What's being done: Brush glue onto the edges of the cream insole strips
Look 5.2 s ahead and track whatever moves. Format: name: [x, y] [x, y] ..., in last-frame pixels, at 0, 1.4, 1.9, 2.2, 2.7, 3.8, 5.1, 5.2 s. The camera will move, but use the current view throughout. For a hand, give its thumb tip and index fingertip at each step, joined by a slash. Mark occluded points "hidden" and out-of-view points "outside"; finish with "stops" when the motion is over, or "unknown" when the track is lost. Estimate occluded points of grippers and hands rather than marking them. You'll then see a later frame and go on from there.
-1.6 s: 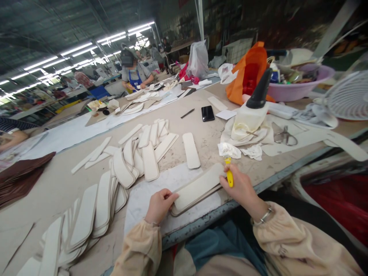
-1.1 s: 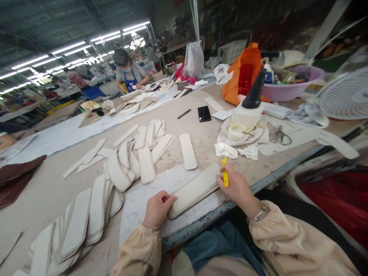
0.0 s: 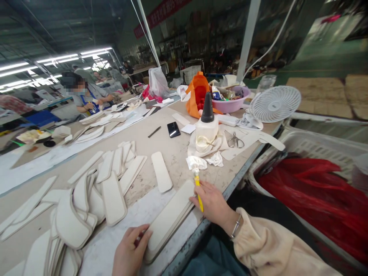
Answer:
yellow glue brush: [198, 189] [216, 179] [221, 175] [220, 175] [218, 177] [210, 179] [189, 183] [189, 182]
layered cream insole strip: [170, 217] [194, 223] [203, 225] [204, 224] [205, 228] [203, 228] [184, 240] [184, 243]
left hand: [151, 232]/[149, 229] [197, 233]/[196, 232] [199, 229]/[206, 224] [219, 261]/[220, 253] [222, 264]/[220, 258] [213, 275]/[216, 258] [179, 267]/[186, 265] [179, 268]/[186, 266]
right hand: [192, 199]/[195, 197] [201, 181]/[211, 178] [208, 179]/[217, 176] [206, 179]/[216, 175] [204, 182]/[214, 180] [199, 182]/[207, 180] [178, 200]/[184, 186] [179, 198]/[185, 185]

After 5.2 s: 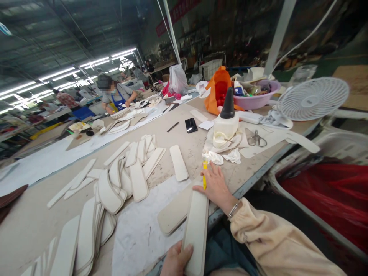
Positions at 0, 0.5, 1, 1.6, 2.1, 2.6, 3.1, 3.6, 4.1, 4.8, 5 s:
yellow glue brush: [205, 174] [218, 169] [218, 177] [234, 160] [233, 138] [231, 134] [238, 137] [191, 211] [195, 203] [188, 214] [181, 220]
layered cream insole strip: [197, 226] [156, 209] [124, 197] [94, 185] stops
left hand: [193, 243]/[198, 244] [140, 219]/[148, 216] unknown
right hand: [195, 186]/[201, 176] [208, 175]/[213, 173] [210, 178]/[212, 176] [234, 159]/[233, 159] [228, 137]/[230, 138] [226, 132]/[228, 135] [236, 134]/[237, 137] [192, 212]/[190, 213] [193, 204]/[193, 206] [187, 213]/[187, 217] [180, 218]/[181, 224]

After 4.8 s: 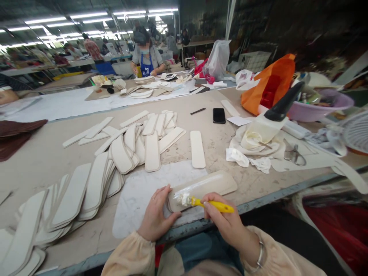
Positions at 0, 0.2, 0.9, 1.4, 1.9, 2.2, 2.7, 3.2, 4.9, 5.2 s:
yellow glue brush: [207, 204] [197, 207] [254, 183] [237, 184] [221, 196] [236, 192] [211, 198] [198, 203] [269, 185] [270, 182]
left hand: [177, 212]/[170, 187] [176, 212]/[170, 187] [176, 210]/[171, 187] [176, 210]/[173, 189] [175, 210]/[170, 188] [175, 210]/[170, 188] [176, 212]/[169, 186] [176, 212]/[169, 186] [175, 168]/[174, 164] [202, 170]/[199, 163]
right hand: [207, 203]/[204, 206] [197, 205]/[194, 209] [251, 180]/[249, 185] [235, 183]/[233, 186] [220, 203]/[215, 200] [230, 197]/[224, 192] [211, 200]/[206, 200] [200, 203]/[196, 205] [270, 182]/[261, 180] [272, 179]/[263, 178]

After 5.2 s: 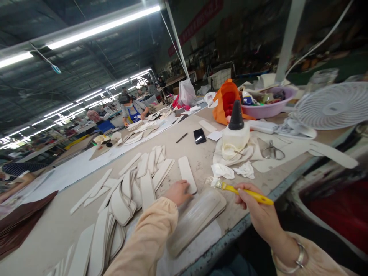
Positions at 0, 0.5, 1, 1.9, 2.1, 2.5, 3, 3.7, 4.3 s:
yellow glue brush: [241, 192] [246, 188] [237, 187] [216, 193] [213, 193] [214, 193] [200, 205] [219, 194] [222, 189]
cream insole strip: [187, 173] [186, 171] [179, 199] [193, 218] [193, 218] [193, 218] [193, 221] [190, 220] [193, 216]
left hand: [193, 196]/[190, 189] [186, 183]/[185, 186] [158, 214]/[156, 210] [169, 240]/[167, 252] [170, 240]/[168, 251] [171, 239]/[166, 241] [172, 239]/[168, 233] [173, 237]/[168, 232] [184, 218]/[180, 204]
right hand: [240, 190]/[237, 189] [243, 189]/[238, 184] [230, 192]/[231, 187] [205, 197]/[213, 195] [204, 196]/[210, 194] [205, 197]/[210, 195] [201, 215]/[199, 217] [215, 200]/[216, 198] [211, 197]/[220, 192]

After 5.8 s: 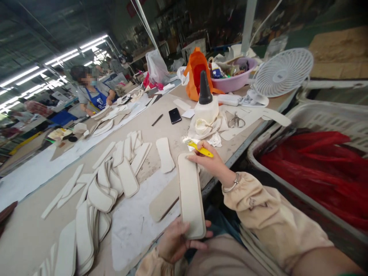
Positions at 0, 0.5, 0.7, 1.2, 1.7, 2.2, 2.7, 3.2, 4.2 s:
yellow glue brush: [201, 150] [201, 152] [201, 152] [201, 151] [203, 151] [203, 152] [204, 152] [192, 163] [189, 153]
cream insole strip: [191, 195] [193, 199] [193, 198] [194, 201] [194, 196] [194, 199] [193, 197] [178, 201] [179, 203]
beige insole backing strip: [191, 197] [193, 200] [193, 199] [194, 202] [194, 197] [194, 199] [193, 198] [179, 202] [179, 204]
left hand: [191, 222]/[202, 217] [199, 228]/[203, 222] [199, 227]/[204, 222] [199, 230]/[206, 226] [192, 225]/[204, 223] [198, 232]/[206, 227] [196, 226]/[204, 226] [177, 223]/[181, 228] [177, 224]/[180, 231]
right hand: [190, 158]/[200, 151] [191, 159]/[200, 153] [191, 160]/[200, 153] [191, 160]/[199, 155] [192, 160]/[202, 153] [193, 160]/[202, 154] [193, 159]/[203, 153] [185, 167]/[188, 165] [181, 164]/[184, 160]

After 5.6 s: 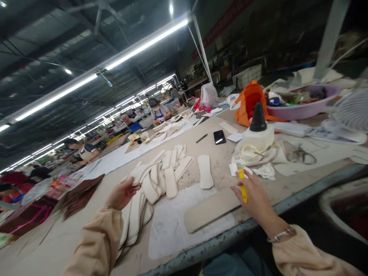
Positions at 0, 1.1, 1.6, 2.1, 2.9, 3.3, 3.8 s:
yellow glue brush: [243, 185] [208, 205] [227, 194] [234, 204] [210, 209] [207, 212] [205, 205]
left hand: [142, 178]/[141, 180] [197, 228]/[190, 206] stops
right hand: [236, 186]/[239, 186] [207, 201]/[209, 207] [223, 191]/[226, 197] [232, 204]/[232, 206] [210, 204]/[211, 210] [209, 207]/[210, 212] [207, 201]/[208, 207]

